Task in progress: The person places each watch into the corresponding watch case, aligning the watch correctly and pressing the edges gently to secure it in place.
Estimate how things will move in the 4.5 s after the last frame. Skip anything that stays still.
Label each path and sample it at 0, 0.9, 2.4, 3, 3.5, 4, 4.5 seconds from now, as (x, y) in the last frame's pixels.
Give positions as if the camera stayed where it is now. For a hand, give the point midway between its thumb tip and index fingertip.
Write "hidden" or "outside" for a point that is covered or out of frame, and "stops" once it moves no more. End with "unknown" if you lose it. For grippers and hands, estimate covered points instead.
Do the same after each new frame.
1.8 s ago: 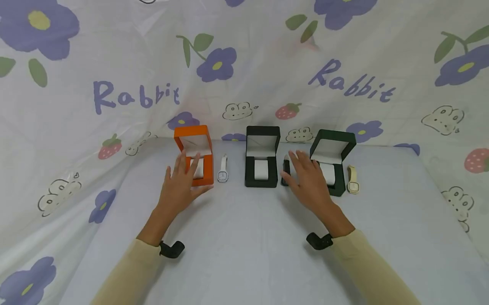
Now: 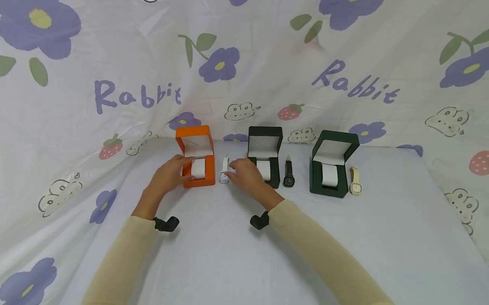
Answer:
white wristwatch: (224, 176) (224, 176) (219, 180) (219, 178) (223, 179) (227, 179) (235, 178)
right hand: (233, 169) (231, 176) (226, 176) (227, 175) (230, 175) (234, 176) (241, 175)

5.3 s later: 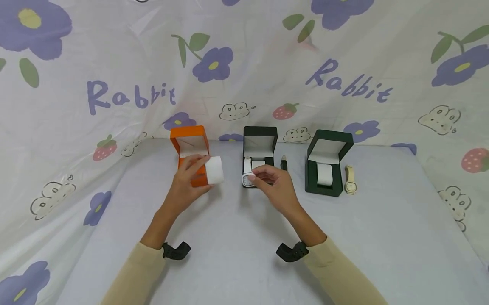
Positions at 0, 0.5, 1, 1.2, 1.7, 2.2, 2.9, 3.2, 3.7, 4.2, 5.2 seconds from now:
white wristwatch: (248, 178) (259, 176) (265, 174) (266, 174) (264, 177) (262, 178) (261, 178) (261, 178) (260, 178) (259, 177) (262, 181)
white watch cushion: (215, 170) (231, 174) (242, 177) (246, 177) (250, 180) (250, 181) (251, 180) (251, 179) (251, 179) (250, 178) (252, 182)
left hand: (219, 171) (234, 175) (244, 177) (247, 177) (250, 179) (251, 179) (251, 178) (251, 177) (251, 177) (250, 176) (254, 179)
right hand: (253, 174) (264, 171) (270, 169) (271, 169) (268, 171) (267, 173) (266, 173) (266, 172) (266, 172) (265, 173) (268, 179)

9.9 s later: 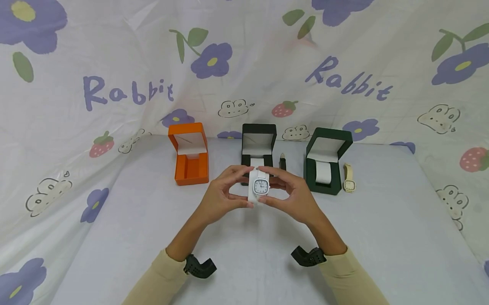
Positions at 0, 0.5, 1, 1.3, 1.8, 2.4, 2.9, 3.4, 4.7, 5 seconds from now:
white wristwatch: (261, 186) (257, 183) (257, 184) (257, 184) (259, 185) (260, 189) (259, 188) (257, 188) (249, 185) (241, 183)
white watch cushion: (254, 186) (254, 185) (253, 187) (253, 187) (254, 186) (256, 189) (255, 188) (254, 188) (246, 186) (240, 185)
left hand: (257, 183) (255, 181) (254, 183) (254, 183) (255, 183) (256, 184) (256, 183) (255, 184) (247, 182) (241, 181)
right hand: (262, 181) (263, 182) (264, 184) (263, 184) (261, 183) (261, 184) (260, 185) (259, 183) (254, 182) (251, 182)

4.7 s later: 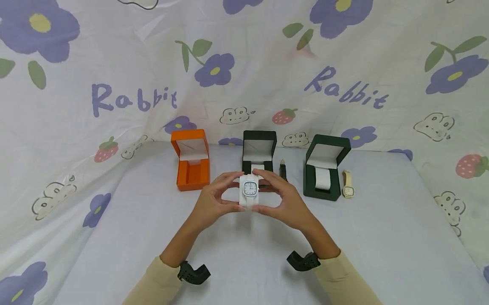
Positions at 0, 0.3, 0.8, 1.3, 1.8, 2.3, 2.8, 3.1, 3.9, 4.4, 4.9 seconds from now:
white wristwatch: (250, 189) (242, 187) (231, 183) (217, 178) (211, 172) (202, 167) (197, 163) (195, 164) stops
white watch cushion: (248, 191) (241, 190) (229, 187) (217, 181) (209, 176) (201, 171) (196, 168) (194, 168) (192, 168) stops
left hand: (249, 186) (242, 185) (232, 183) (220, 177) (213, 173) (206, 168) (202, 165) (199, 165) stops
right hand: (255, 186) (252, 186) (242, 185) (230, 180) (222, 176) (216, 176) (211, 174) (209, 175) stops

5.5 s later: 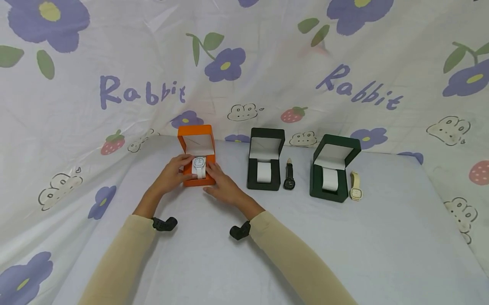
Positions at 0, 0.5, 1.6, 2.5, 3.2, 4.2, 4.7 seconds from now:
left hand: (204, 165) (204, 165) (191, 129) (192, 135) (192, 141) (191, 149) (191, 152)

